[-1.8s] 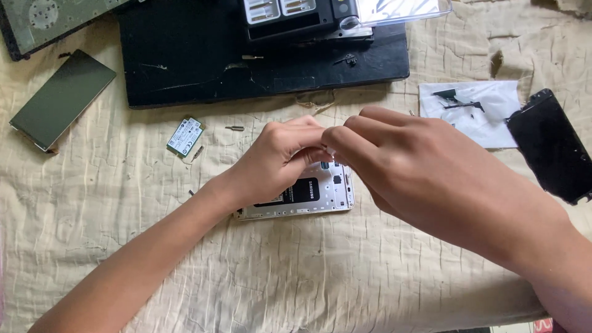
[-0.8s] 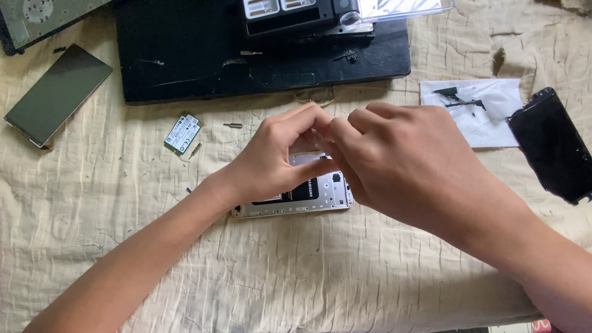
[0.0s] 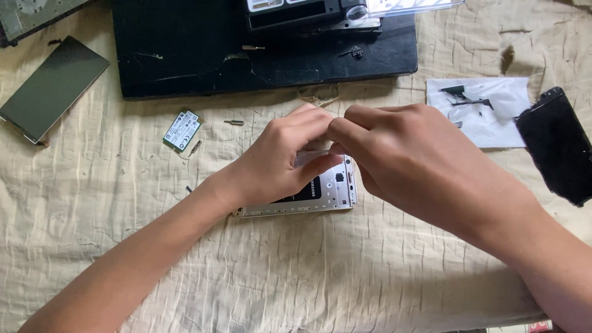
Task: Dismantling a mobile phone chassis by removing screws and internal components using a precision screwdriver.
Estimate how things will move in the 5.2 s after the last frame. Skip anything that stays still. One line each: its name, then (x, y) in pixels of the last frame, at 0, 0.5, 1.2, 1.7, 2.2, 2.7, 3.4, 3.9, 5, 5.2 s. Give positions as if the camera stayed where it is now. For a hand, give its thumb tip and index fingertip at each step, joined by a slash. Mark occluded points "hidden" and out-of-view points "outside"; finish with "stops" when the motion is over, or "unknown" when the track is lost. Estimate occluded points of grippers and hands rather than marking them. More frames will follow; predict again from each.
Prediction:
silver Samsung phone chassis: (294, 188) (297, 190) (301, 191) (301, 188) (295, 188) (301, 184) stops
white precision screwdriver: hidden hidden hidden hidden hidden (360, 153) (375, 166) (397, 140) (399, 151) (396, 150)
left hand: (344, 159)/(340, 151) (346, 157)/(337, 149) (345, 152)/(327, 155) (356, 179)/(353, 119) (337, 163)/(350, 113) (348, 168)/(349, 117) (346, 156)/(347, 131) (325, 127)/(346, 128) (357, 191)/(351, 164) (356, 183)/(347, 173)
right hand: (371, 139)/(341, 139) (370, 156)/(340, 146) (352, 147)/(341, 148) (349, 145)/(347, 155) (350, 148)/(340, 155) (367, 148)/(366, 155) (360, 159)/(360, 176) (380, 140)/(377, 123) (385, 143)/(386, 143) (380, 142)/(380, 141)

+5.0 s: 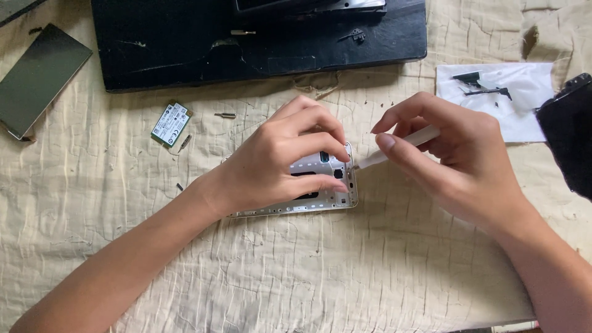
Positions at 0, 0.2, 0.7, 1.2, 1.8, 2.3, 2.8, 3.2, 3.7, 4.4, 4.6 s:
white precision screwdriver: (396, 148) (393, 148) (393, 148) (392, 149) (392, 149) (393, 146) (390, 140) stops
left hand: (349, 192)/(343, 163) (348, 183)/(338, 172) (347, 175)/(339, 168) (348, 174)/(337, 169) (346, 172)/(341, 169) (343, 164)/(348, 159) (338, 153)/(340, 140) (336, 152)/(338, 139) stops
right hand: (380, 139)/(382, 139) (375, 139)/(375, 137) (376, 139)/(378, 139) (375, 140)/(378, 140) (377, 140)/(379, 140) (381, 135)/(370, 136) (380, 143)/(366, 135) (386, 136)/(362, 132) (382, 143)/(356, 134) (384, 141)/(364, 132) (383, 142)/(365, 132)

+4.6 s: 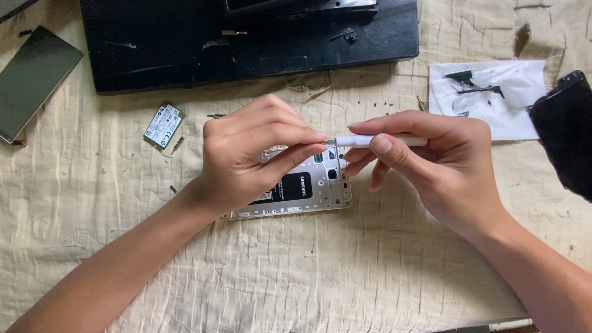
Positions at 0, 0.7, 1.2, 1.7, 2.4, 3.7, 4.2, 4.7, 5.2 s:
white precision screwdriver: (376, 142) (375, 143) (373, 144) (372, 144) (404, 147) (347, 187) (344, 181) (337, 177) (323, 188)
left hand: (328, 151)/(324, 139) (325, 155)/(326, 145) (328, 156)/(326, 144) (329, 158)/(327, 144) (337, 227)/(337, 138) (323, 162)/(345, 150) (304, 164)/(327, 165) (335, 184)/(327, 182) (329, 195)/(330, 188)
right hand: (373, 142)/(355, 132) (373, 140)/(351, 136) (372, 139)/(348, 140) (373, 137)/(346, 141) (374, 164)/(395, 148) (328, 187)/(339, 188) (320, 188)/(340, 182) (304, 191)/(352, 194) (319, 188)/(326, 182)

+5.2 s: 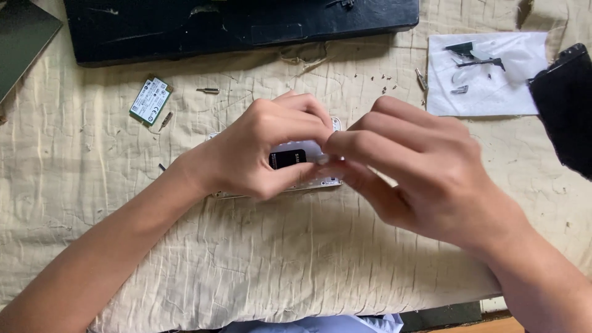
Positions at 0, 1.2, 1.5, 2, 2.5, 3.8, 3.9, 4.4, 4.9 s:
silver Samsung phone chassis: (277, 159) (280, 152) (281, 154) (282, 151) (275, 156) (280, 162) (280, 161) (278, 162) (261, 175)
left hand: (330, 171)/(331, 164) (335, 173)/(333, 155) (331, 159)/(327, 162) (336, 168)/(327, 152) (319, 158)/(330, 163) (313, 146)/(309, 168) (311, 148)/(311, 168) (314, 194)/(350, 122) (300, 140)/(329, 127)
right hand: (320, 160)/(328, 153) (314, 151)/(348, 160) (364, 165)/(342, 178) (300, 147)/(341, 148) (350, 151)/(362, 195) (335, 175)/(325, 174) (345, 172)/(333, 181) (330, 172)/(330, 156) (320, 159)/(326, 170)

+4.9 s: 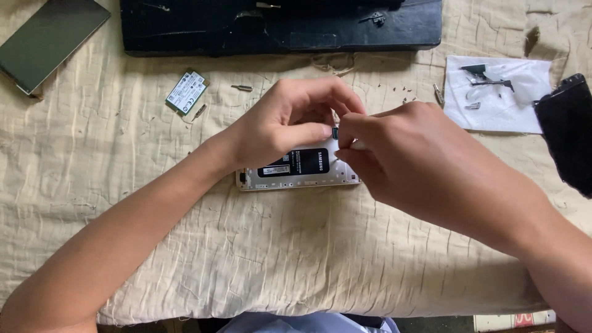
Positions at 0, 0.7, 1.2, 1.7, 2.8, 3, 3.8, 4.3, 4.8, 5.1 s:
silver Samsung phone chassis: (296, 161) (296, 153) (296, 155) (297, 156) (302, 155) (302, 157) (304, 156) (301, 159) (308, 154) (314, 145)
white precision screwdriver: (356, 146) (357, 146) (359, 147) hidden hidden hidden hidden hidden (533, 79) (476, 83)
left hand: (334, 132)/(362, 122) (319, 152)/(348, 145) (346, 158)/(353, 143) (345, 159)/(357, 143) (354, 175)/(348, 150) (347, 157)/(351, 150) (356, 163)/(350, 151) (339, 158)/(348, 151) (348, 138)/(367, 132) (350, 134)/(368, 127)
right hand: (346, 153)/(350, 164) (347, 145)/(351, 139) (337, 152)/(354, 154) (339, 157)/(351, 142) (368, 152)/(343, 133) (346, 150)/(349, 139) (378, 164)/(350, 165) (343, 137)/(352, 156) (519, 58)/(526, 59) (454, 77)/(463, 85)

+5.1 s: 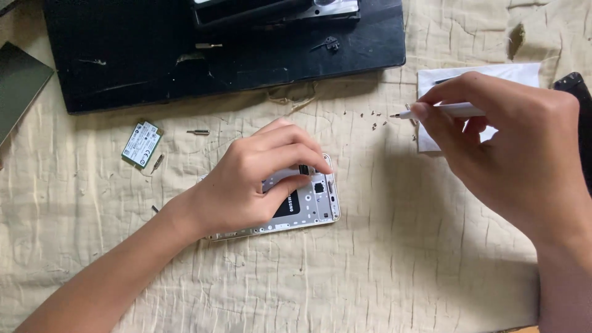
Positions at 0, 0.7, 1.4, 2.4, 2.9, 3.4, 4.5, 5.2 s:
silver Samsung phone chassis: (272, 199) (271, 201) (274, 200) (279, 232) stops
white precision screwdriver: (444, 111) (437, 121) (396, 163) (374, 192) (371, 193) (375, 192) (378, 202) (381, 209)
left hand: (312, 179)/(327, 174) (292, 173)/(325, 176) (326, 186)/(320, 151) (347, 213)/(347, 201) (335, 200)/(328, 201) (336, 199)/(332, 200) (331, 182)/(329, 181) (325, 176)/(329, 172)
right hand: (420, 105)/(430, 113) (417, 110)/(427, 119) (363, 172)/(388, 170) (355, 205)/(360, 200) (352, 208)/(356, 196) (357, 205)/(362, 196) (354, 206)/(377, 206) (360, 208)/(383, 216)

